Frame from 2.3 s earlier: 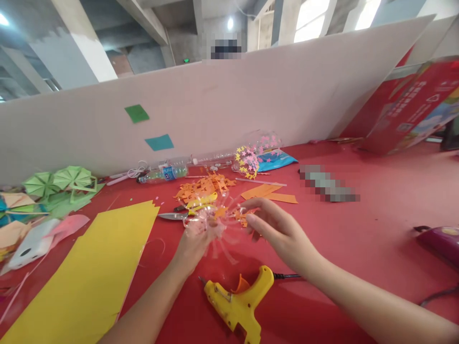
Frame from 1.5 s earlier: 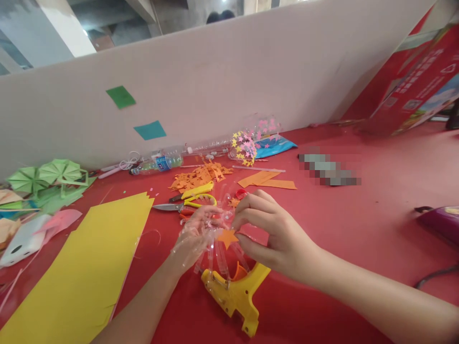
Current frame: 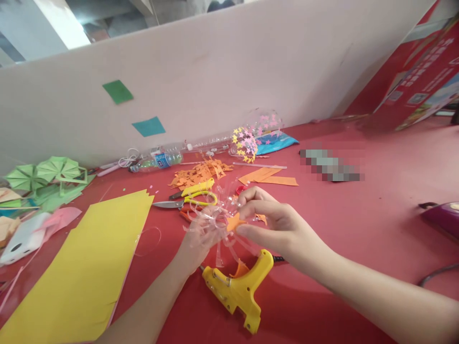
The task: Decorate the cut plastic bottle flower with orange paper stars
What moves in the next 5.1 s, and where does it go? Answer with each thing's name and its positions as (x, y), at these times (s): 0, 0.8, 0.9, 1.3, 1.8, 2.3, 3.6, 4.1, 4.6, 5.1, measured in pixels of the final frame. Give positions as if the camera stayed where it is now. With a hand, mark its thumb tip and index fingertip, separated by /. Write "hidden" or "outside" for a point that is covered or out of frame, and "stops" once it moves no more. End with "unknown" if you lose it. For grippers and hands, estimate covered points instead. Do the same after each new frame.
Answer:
clear cut plastic bottle flower: (220, 225) (220, 225) (219, 225) (219, 224) (211, 227) (209, 223) (209, 227) (207, 221) (211, 220) (214, 221)
left hand: (229, 227)/(222, 211) (229, 231)/(225, 211) (228, 231)/(224, 209) (226, 228)/(223, 207) (216, 224)/(219, 210) (217, 223)/(217, 210) (215, 220)/(218, 206) (214, 222)/(211, 207) (219, 223)/(212, 215) (222, 229)/(217, 217)
right hand: (238, 225)/(239, 232) (248, 232)/(243, 243) (245, 229)/(243, 231) (240, 232)/(234, 223) (251, 234)/(241, 230) (247, 224)/(241, 201) (254, 200)/(244, 195) (258, 208)/(241, 209) (240, 219)/(234, 212) (240, 207)/(238, 197)

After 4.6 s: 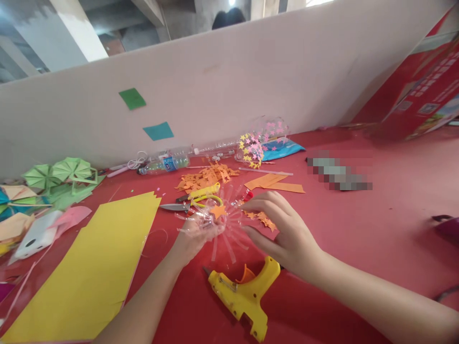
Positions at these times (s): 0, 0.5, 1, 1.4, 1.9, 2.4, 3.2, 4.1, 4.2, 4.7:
clear cut plastic bottle flower: (217, 224) (221, 225) (225, 233) (225, 230) (226, 232) (225, 230) (215, 227) stops
yellow hot glue gun: (244, 296) (244, 296) (244, 296) (244, 296) (244, 296) (241, 295) (234, 290) stops
left hand: (226, 228)/(219, 219) (228, 233)/(223, 221) (202, 224)/(209, 213) (191, 207)/(196, 204) (205, 206)/(207, 204) (203, 209)/(201, 213) (216, 236)/(216, 222) (209, 233)/(213, 228) (209, 234)/(213, 227) (211, 238)/(215, 237)
right hand: (249, 224)/(242, 217) (247, 212)/(245, 202) (248, 217)/(246, 218) (249, 215)/(245, 210) (272, 208)/(279, 216) (275, 281)/(268, 282) (237, 227)/(230, 223) (233, 227)/(229, 233) (233, 227)/(231, 235) (236, 231)/(228, 228)

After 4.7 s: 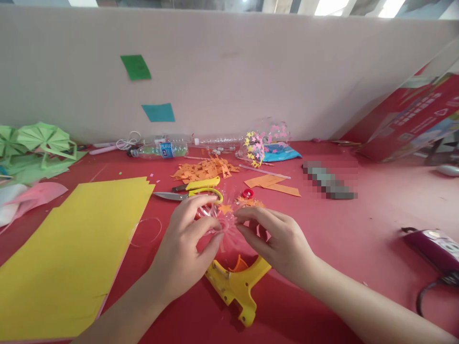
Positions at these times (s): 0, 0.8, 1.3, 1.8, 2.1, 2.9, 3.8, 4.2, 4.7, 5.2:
clear cut plastic bottle flower: (223, 221) (221, 224) (222, 224) (221, 226) (220, 226) (217, 231) stops
left hand: (217, 230)/(222, 229) (219, 229)/(227, 233) (218, 228)/(223, 238) (219, 233)/(226, 238) (220, 232)/(227, 241) (216, 239)/(227, 227) (219, 233)/(228, 236) (221, 231)/(228, 237) stops
right hand: (244, 225)/(236, 221) (232, 231)/(225, 225) (231, 232)/(225, 237) (235, 236)/(229, 235) (236, 237)/(227, 234) (245, 235)/(234, 238) (231, 237)/(225, 234) stops

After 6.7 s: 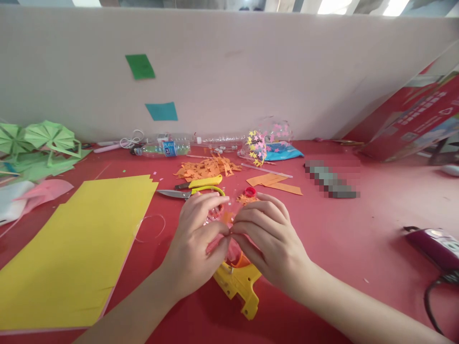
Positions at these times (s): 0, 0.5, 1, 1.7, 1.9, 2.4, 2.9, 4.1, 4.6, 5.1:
left hand: (224, 229)/(232, 237) (222, 232)/(231, 239) (224, 232)/(231, 241) (219, 234)/(229, 218) (215, 231)/(226, 217) (206, 216)/(214, 207) (219, 226)/(222, 219) (207, 198)/(209, 186) (202, 187)/(200, 179) (210, 218)/(215, 211)
right hand: (238, 230)/(232, 234) (240, 234)/(232, 233) (240, 237)/(233, 237) (246, 235)/(236, 226) (245, 238)/(235, 231) (253, 230)/(245, 225) (242, 241)/(230, 232) (243, 211)/(238, 202) (263, 190)/(260, 185) (247, 216)/(240, 222)

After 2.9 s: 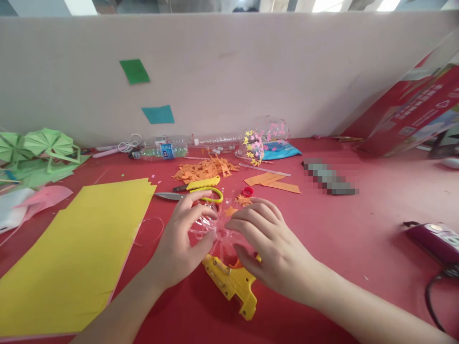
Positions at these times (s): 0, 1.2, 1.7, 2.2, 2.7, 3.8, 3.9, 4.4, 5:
clear cut plastic bottle flower: (220, 231) (225, 224) (225, 224) (221, 221) (216, 219) (220, 221) stops
orange paper star: hidden hidden hidden hidden hidden hidden hidden (262, 206) (236, 250)
left hand: (215, 228)/(218, 221) (204, 200)/(205, 188) (197, 189)/(196, 181) (206, 220)/(210, 213) (212, 223)/(213, 218) (197, 211)/(199, 214) (194, 210)/(196, 212) (191, 209)/(195, 211) (222, 248)/(231, 249)
right hand: (239, 242)/(226, 234) (239, 212)/(234, 203) (259, 190)/(256, 185) (242, 217)/(235, 223) (222, 221)/(221, 222) (261, 209)/(261, 211) (254, 213)/(257, 214) (259, 199)/(258, 207) (250, 252)/(242, 259)

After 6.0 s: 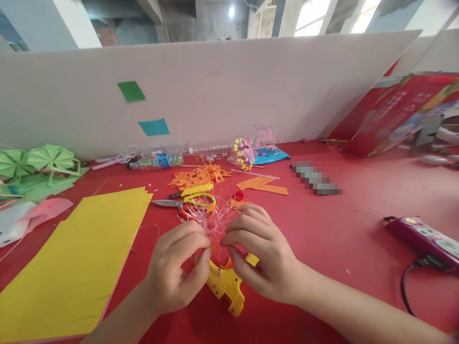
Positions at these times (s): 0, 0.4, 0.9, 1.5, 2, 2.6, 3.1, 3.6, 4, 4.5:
yellow hot glue gun: (225, 282) (225, 281) (235, 278) (247, 241) (247, 241) (247, 241) (247, 242) (221, 300) (213, 285) (209, 281)
orange paper star: (214, 249) (174, 210) (169, 202) (190, 220) (190, 219) (190, 219) (190, 219) (172, 206) (195, 224) (205, 236)
left hand: (203, 244)/(210, 258) (167, 210)/(170, 221) (163, 204)/(166, 214) (185, 217)/(187, 230) (184, 218)/(187, 231) (185, 218)/(188, 230) (184, 217)/(188, 230) (166, 209)/(168, 220) (189, 222)/(189, 234) (202, 236)/(199, 246)
right hand: (236, 247)/(223, 253) (245, 289)/(230, 280) (245, 282)/(232, 272) (235, 252)/(248, 261) (234, 251)/(249, 259) (234, 251)/(250, 261) (233, 252)/(250, 261) (230, 300)/(228, 295) (225, 275)/(225, 276) (219, 239)/(210, 239)

